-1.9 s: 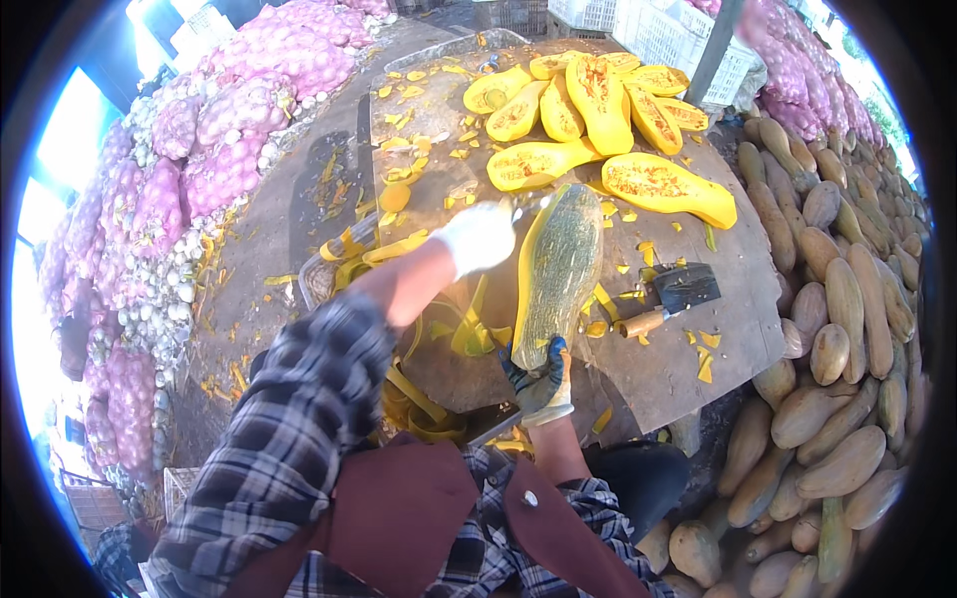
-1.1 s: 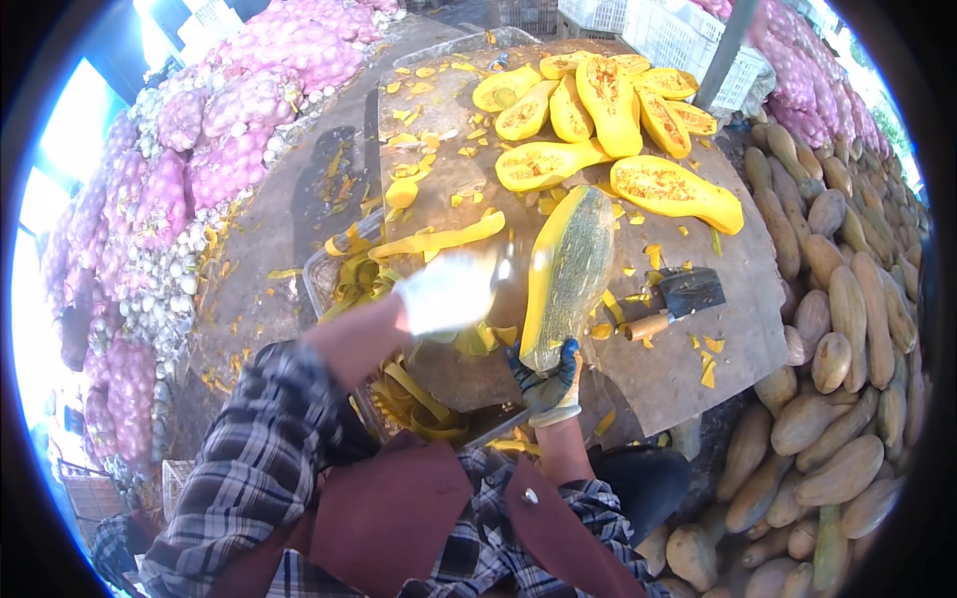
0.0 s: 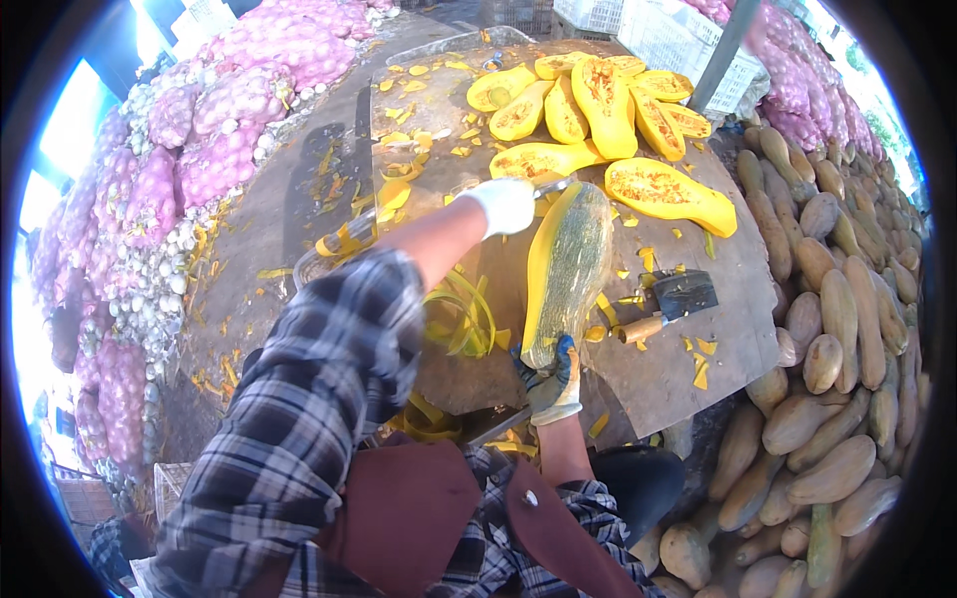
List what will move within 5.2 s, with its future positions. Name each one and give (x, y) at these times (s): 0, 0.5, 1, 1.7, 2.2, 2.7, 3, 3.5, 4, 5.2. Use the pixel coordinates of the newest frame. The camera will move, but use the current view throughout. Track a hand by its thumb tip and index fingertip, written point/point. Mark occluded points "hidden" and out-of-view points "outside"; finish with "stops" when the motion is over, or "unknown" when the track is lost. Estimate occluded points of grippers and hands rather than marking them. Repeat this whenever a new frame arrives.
metal vegetable peeler: (550, 187) (532, 308) (551, 170) (487, 382) (553, 202) (487, 275) (552, 188) (517, 349) (562, 183) (552, 221)
left hand: (522, 210)/(518, 210) (512, 343)/(509, 304) (527, 193)/(520, 192) (459, 384)/(469, 352) (529, 229)/(524, 218) (455, 305)/(464, 285) (529, 217)/(526, 214) (490, 380)/(490, 347) (535, 201)/(532, 203) (525, 259)/(522, 235)
right hand: (569, 339)/(554, 324) (567, 336)/(556, 317) (541, 340)/(560, 318) (555, 338)/(562, 316) (562, 335)/(545, 315) (571, 334)/(554, 316) (559, 338)/(548, 315) (568, 332)/(545, 312) (565, 339)/(551, 319) (556, 333)/(551, 311)

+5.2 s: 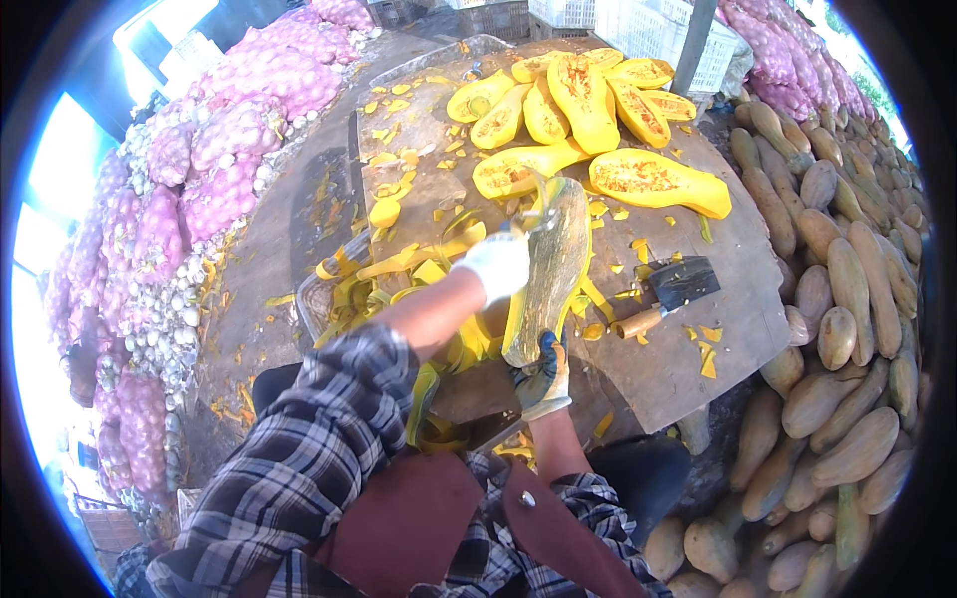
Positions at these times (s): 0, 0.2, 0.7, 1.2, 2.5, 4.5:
metal vegetable peeler: (537, 221) (511, 313) (537, 173) (508, 320) (488, 227) (535, 198)
left hand: (513, 262)/(509, 239) (492, 350)/(487, 310) (515, 201)/(514, 187) (482, 354)/(484, 317) (465, 259)/(464, 247) (517, 246)/(513, 237)
right hand: (550, 333)/(545, 312) (554, 329)/(545, 309) (536, 336)/(547, 310) (550, 327)/(550, 307) (556, 331)/(546, 312) (571, 347)/(541, 329)

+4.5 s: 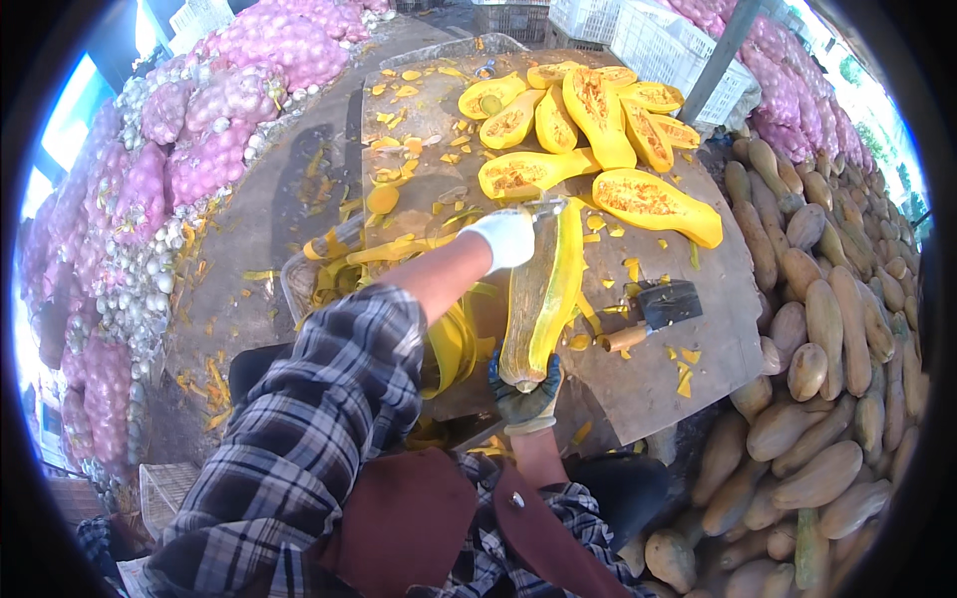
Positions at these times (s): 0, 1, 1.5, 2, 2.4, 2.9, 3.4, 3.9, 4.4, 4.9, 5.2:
long whole squash: (544, 290) (553, 286) (545, 286) (544, 283) (522, 280) (532, 278) (525, 282) (530, 280) (526, 278) (515, 279) (517, 272)
metal vegetable peeler: (544, 208) (518, 294) (531, 206) (490, 359) (511, 186) (475, 366) (519, 214) (485, 276) (509, 288) (517, 208) (483, 310)
left hand: (520, 251)/(515, 242) (497, 330)/(494, 297) (503, 237)/(499, 233) (460, 384)/(468, 353) (494, 219)/(486, 221) (443, 388)/(448, 361) (495, 249)/(492, 236) (454, 303)/(455, 276) (475, 326)/(474, 290) (488, 233)/(481, 222) (456, 343)/(456, 301)
right hand: (560, 357)/(532, 336) (565, 354)/(530, 329) (563, 354)/(530, 332) (560, 349)/(521, 329) (535, 347)/(516, 326) (539, 342)/(516, 323) (534, 346)/(515, 329) (531, 340)/(515, 324) (523, 340)/(514, 326) (513, 341)/(510, 325) (511, 337)/(512, 325)

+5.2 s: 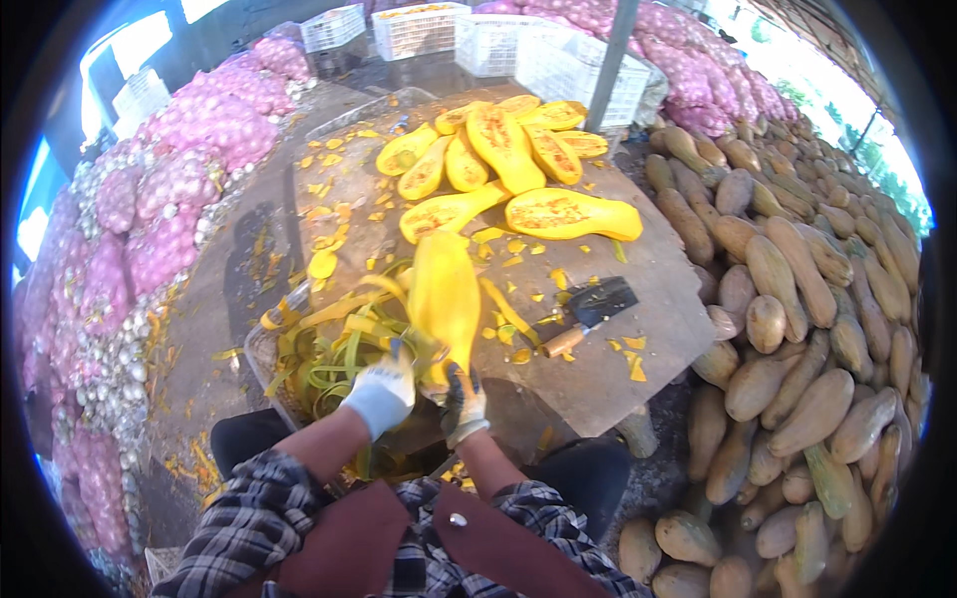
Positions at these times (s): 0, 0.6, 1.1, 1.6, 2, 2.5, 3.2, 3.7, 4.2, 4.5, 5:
long whole squash: (444, 308) (444, 320) (456, 318) (459, 313) (461, 315) (465, 312) (472, 314) (447, 307) (438, 309) (471, 307) (479, 310)
metal vegetable peeler: (419, 348) (423, 242) (415, 370) (437, 324) (431, 265) (447, 384) (452, 329) (454, 388) (350, 370) (368, 352) (462, 258)
left hand: (401, 383)/(394, 346) (407, 271)/(402, 269) (389, 391)/(399, 367) (415, 362)/(414, 341) (408, 303)/(409, 286) (416, 419)/(417, 382) (431, 365)/(425, 337) (430, 416)/(429, 394) (339, 399)/(331, 382) (364, 383)/(360, 368) (445, 297)/(441, 292)
right hand: (451, 368)/(452, 357) (471, 373)/(454, 360) (486, 372)/(458, 360) (492, 367)/(462, 356) (494, 369)/(464, 359) (496, 369)/(460, 357) (506, 369)/(467, 351) (479, 370)/(502, 349) (455, 385)/(499, 336) (479, 362)/(481, 350) (491, 366)/(479, 355)

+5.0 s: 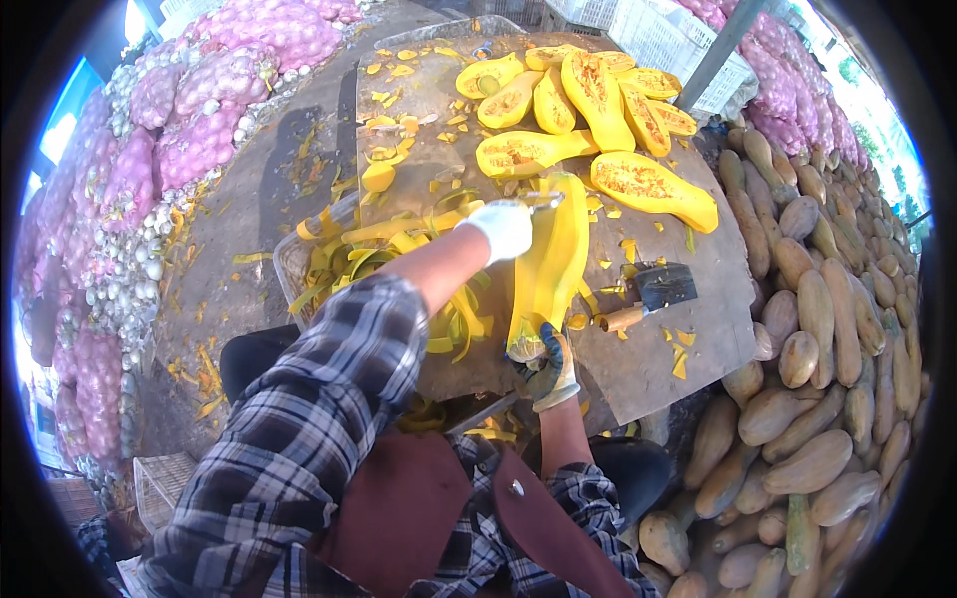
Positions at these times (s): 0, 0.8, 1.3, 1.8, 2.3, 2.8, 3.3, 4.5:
long whole squash: (549, 262) (548, 271) (530, 258) (518, 257) (507, 258) (506, 262) (497, 262) (500, 253)
metal vegetable peeler: (543, 202) (552, 194) (497, 244) (516, 215) (488, 255) (480, 343) (436, 279) (438, 405)
left hand: (516, 239)/(511, 232) (523, 224)/(514, 211) (481, 276)/(472, 256) (487, 248)/(478, 239) (455, 295)/(451, 264) (438, 370)/(438, 335) (416, 313)/(419, 285) (400, 418)/(402, 392)
right hand: (548, 324)/(536, 309) (548, 327)/(536, 312) (541, 311)/(508, 293) (519, 307)/(501, 292) (509, 307)/(492, 291) (535, 316)/(500, 299) (528, 319)/(507, 305) (492, 309)/(553, 269)

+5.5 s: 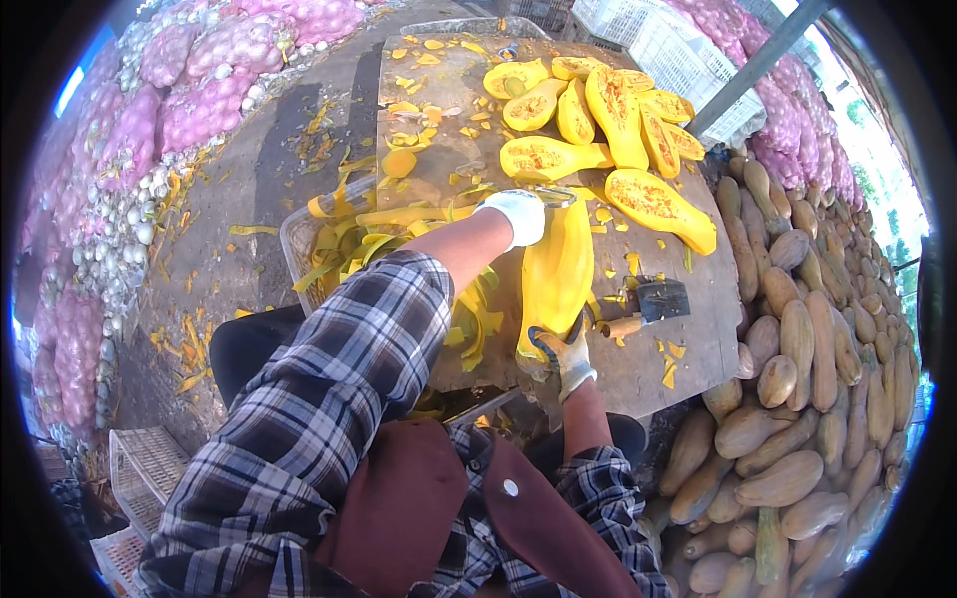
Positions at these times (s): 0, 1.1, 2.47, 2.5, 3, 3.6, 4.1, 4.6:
long whole squash: (556, 272) (556, 268) (581, 278) (575, 278) (523, 290) stops
metal vegetable peeler: (553, 197) (512, 301) (547, 295) (544, 296) (498, 311) (514, 284) (383, 310) (385, 355)
left hand: (532, 228)/(522, 226) (484, 329)/(484, 296) (521, 319)/(519, 281) (520, 321)/(520, 284) (456, 335)/(464, 302) (468, 303)/(480, 267) (388, 365)/(385, 317) (392, 378)/(386, 339)
right hand: (537, 333)/(558, 306) (587, 248)/(617, 239) (607, 293)/(618, 279) (607, 274)/(620, 259) (543, 257)/(551, 240) (545, 255)/(553, 236) (536, 259)/(543, 240) (511, 270)/(519, 254)

